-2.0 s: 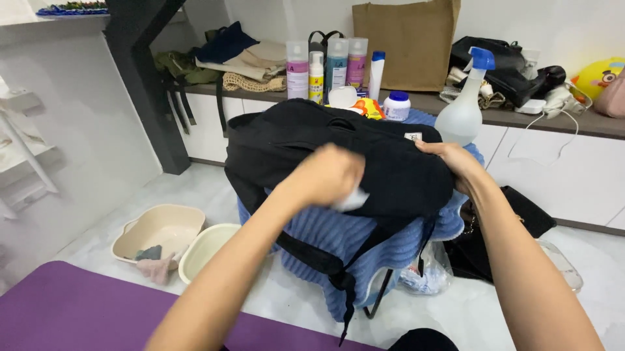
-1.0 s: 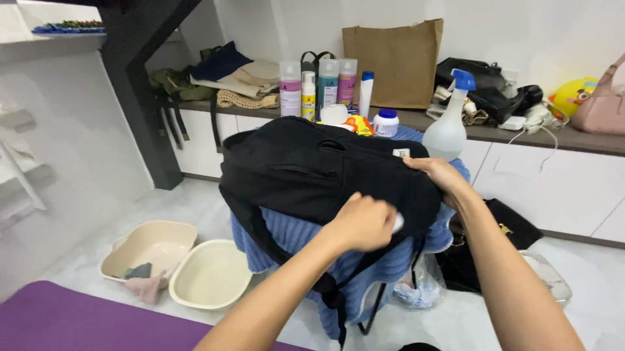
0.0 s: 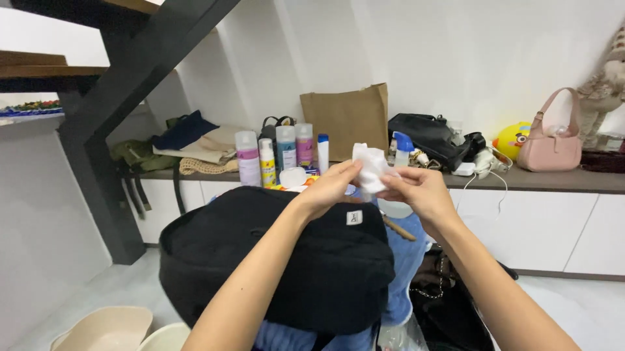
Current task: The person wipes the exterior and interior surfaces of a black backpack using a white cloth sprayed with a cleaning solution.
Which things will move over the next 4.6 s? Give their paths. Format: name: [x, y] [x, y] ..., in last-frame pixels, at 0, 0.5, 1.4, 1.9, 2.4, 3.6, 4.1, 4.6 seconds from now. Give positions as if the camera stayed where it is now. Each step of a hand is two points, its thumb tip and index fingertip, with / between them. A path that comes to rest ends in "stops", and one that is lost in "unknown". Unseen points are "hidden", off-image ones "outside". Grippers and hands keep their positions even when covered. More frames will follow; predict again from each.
white cloth: [370, 169] [390, 177] [387, 175] [362, 178] [350, 189] [344, 178] [347, 179] [343, 170]
spray bottle with blue trigger: [398, 187] [398, 187] [398, 187] [398, 187] [398, 187] [434, 209] [435, 213] [427, 177]
left hand: [360, 160]/[370, 168] [384, 181]/[389, 159] [378, 169]/[370, 168] [339, 145]/[335, 145] [346, 149]/[344, 156] [310, 148]/[324, 139] [312, 146]/[324, 137] [307, 146]/[318, 135]
right hand: [383, 179]/[385, 173] [399, 151]/[398, 151] [420, 146]/[418, 159] [386, 183]/[383, 152] [404, 156]/[423, 158] [379, 176]/[378, 176] [386, 174]/[388, 180] [405, 130]/[405, 136]

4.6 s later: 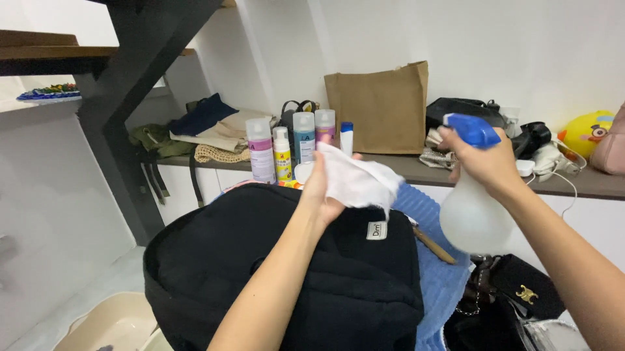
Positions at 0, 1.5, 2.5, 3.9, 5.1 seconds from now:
white cloth: [359, 181] [309, 217] [179, 283] [207, 316] [121, 309]
spray bottle with blue trigger: [476, 200] [420, 182] stops
left hand: [313, 151]/[328, 135] [296, 189]/[289, 171] [132, 284]/[146, 270] outside/[228, 328] [134, 329]/[132, 315]
right hand: [445, 132]/[444, 140] [341, 177]/[323, 188] [204, 247]/[222, 235] [253, 290]/[268, 264] [194, 250]/[220, 246]

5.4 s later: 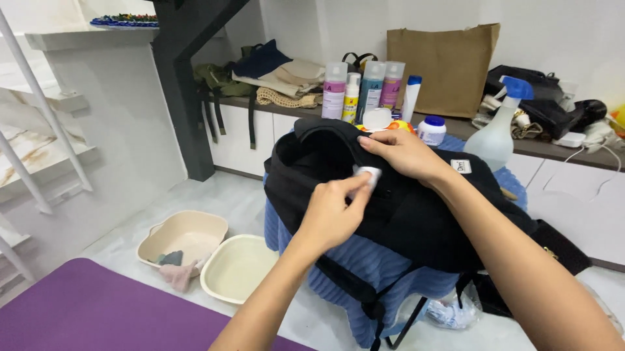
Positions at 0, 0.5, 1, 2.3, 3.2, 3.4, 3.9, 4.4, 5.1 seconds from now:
black backpack: [393, 195] [386, 194] [394, 194] [387, 193] [392, 195] [397, 198] [379, 193] [371, 191] [377, 185]
white cloth: [366, 179] [362, 177] [367, 148] [350, 200] [362, 226] [279, 195] [404, 210] [412, 215] [424, 222]
left hand: [367, 191]/[374, 182] [357, 178]/[358, 169] [361, 167]/[365, 162] [349, 209]/[348, 207] [360, 236]/[362, 236] [282, 202]/[284, 198] [397, 224]/[404, 220] [380, 218]/[391, 216] [415, 235]/[412, 229]
right hand: [366, 143]/[363, 153] [374, 157]/[376, 159] [389, 178]/[389, 162] [383, 239]/[403, 232] [392, 235]/[410, 241] [396, 234]/[418, 248] [407, 243]/[411, 230] [454, 212]/[447, 195] [454, 181]/[454, 165]

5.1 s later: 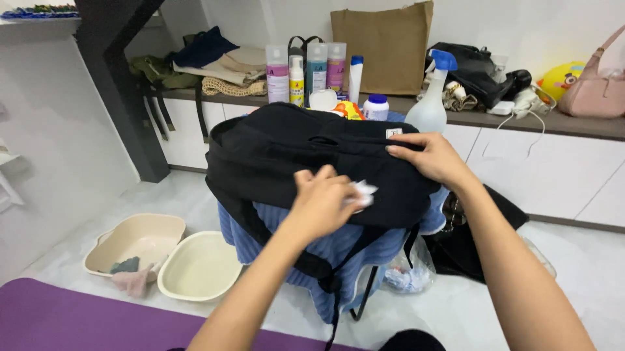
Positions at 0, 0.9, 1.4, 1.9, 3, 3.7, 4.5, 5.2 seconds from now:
black backpack: [324, 166] [326, 166] [324, 167] [323, 164] [329, 166] [333, 173] [346, 170] [353, 168]
white cloth: [362, 194] [329, 170] hidden hidden [336, 180] [278, 184] [233, 168] [352, 147]
left hand: [355, 208]/[353, 203] [328, 180]/[327, 179] [341, 193]/[365, 187] [338, 182]/[360, 174] [323, 196]/[344, 186] [257, 189]/[277, 190] [241, 179]/[235, 175] [336, 154]/[343, 152]
right hand: [388, 153]/[387, 139] [391, 152]/[391, 139] [389, 155]/[389, 142] [388, 152]/[388, 140] [400, 154]/[397, 142] [405, 159]/[410, 150] [308, 163]/[310, 132] [329, 126]/[329, 136]

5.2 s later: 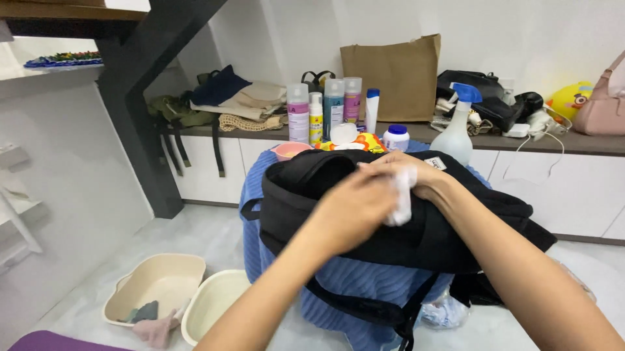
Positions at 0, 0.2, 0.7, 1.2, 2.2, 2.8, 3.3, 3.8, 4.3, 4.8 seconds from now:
black backpack: [391, 210] [388, 212] [400, 212] [404, 213] [403, 224] [407, 221] [409, 222] [402, 220] [402, 204] [400, 199]
white cloth: [400, 195] [366, 175] [353, 183] [373, 188] [330, 187] [337, 190] [339, 192] [317, 185] [312, 194] [333, 181]
left hand: [384, 202]/[392, 201] [352, 177]/[354, 181] [352, 197]/[347, 186] [359, 194]/[361, 185] [322, 198]/[333, 177] [320, 200]/[327, 197] [331, 203]/[326, 205] [315, 196]/[315, 204] [311, 205]/[311, 218] [337, 193]/[330, 200]
right hand: [364, 167]/[363, 177] [369, 173]/[375, 181] [370, 186]/[365, 194] [376, 190]/[371, 192] [377, 203]/[370, 195] [385, 193]/[369, 187] [378, 200]/[367, 199] [460, 216]/[472, 172] [516, 139]/[505, 161] [491, 154]/[498, 150]

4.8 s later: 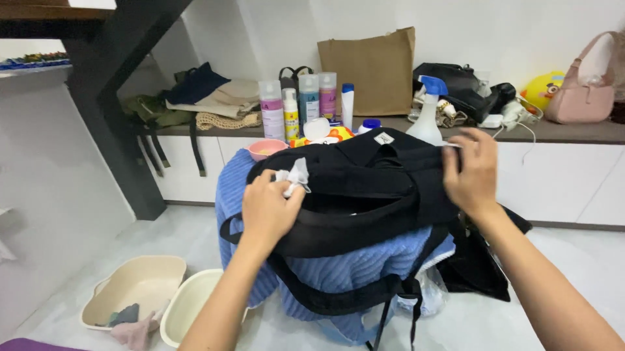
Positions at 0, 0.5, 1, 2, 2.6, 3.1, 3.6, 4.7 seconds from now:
black backpack: [359, 193] [365, 196] [367, 194] [371, 193] [373, 195] [370, 196] [367, 196] [361, 200]
white cloth: [294, 177] [303, 178] [347, 210] [366, 213] [324, 208] [305, 234] [376, 223] [233, 177]
left hand: [297, 189]/[292, 196] [314, 203]/[318, 186] [345, 219]/[342, 209] [415, 248]/[376, 214] [316, 224]/[325, 204] [284, 243]/[307, 241] [364, 226]/[379, 226] [220, 183]/[229, 162]
right hand: [447, 147]/[452, 143] [353, 204]/[347, 198] [359, 206]/[351, 195] [362, 204]/[356, 198] [356, 208]/[351, 198] [361, 211]/[353, 203] [360, 206]/[352, 201] [380, 181]/[370, 174]

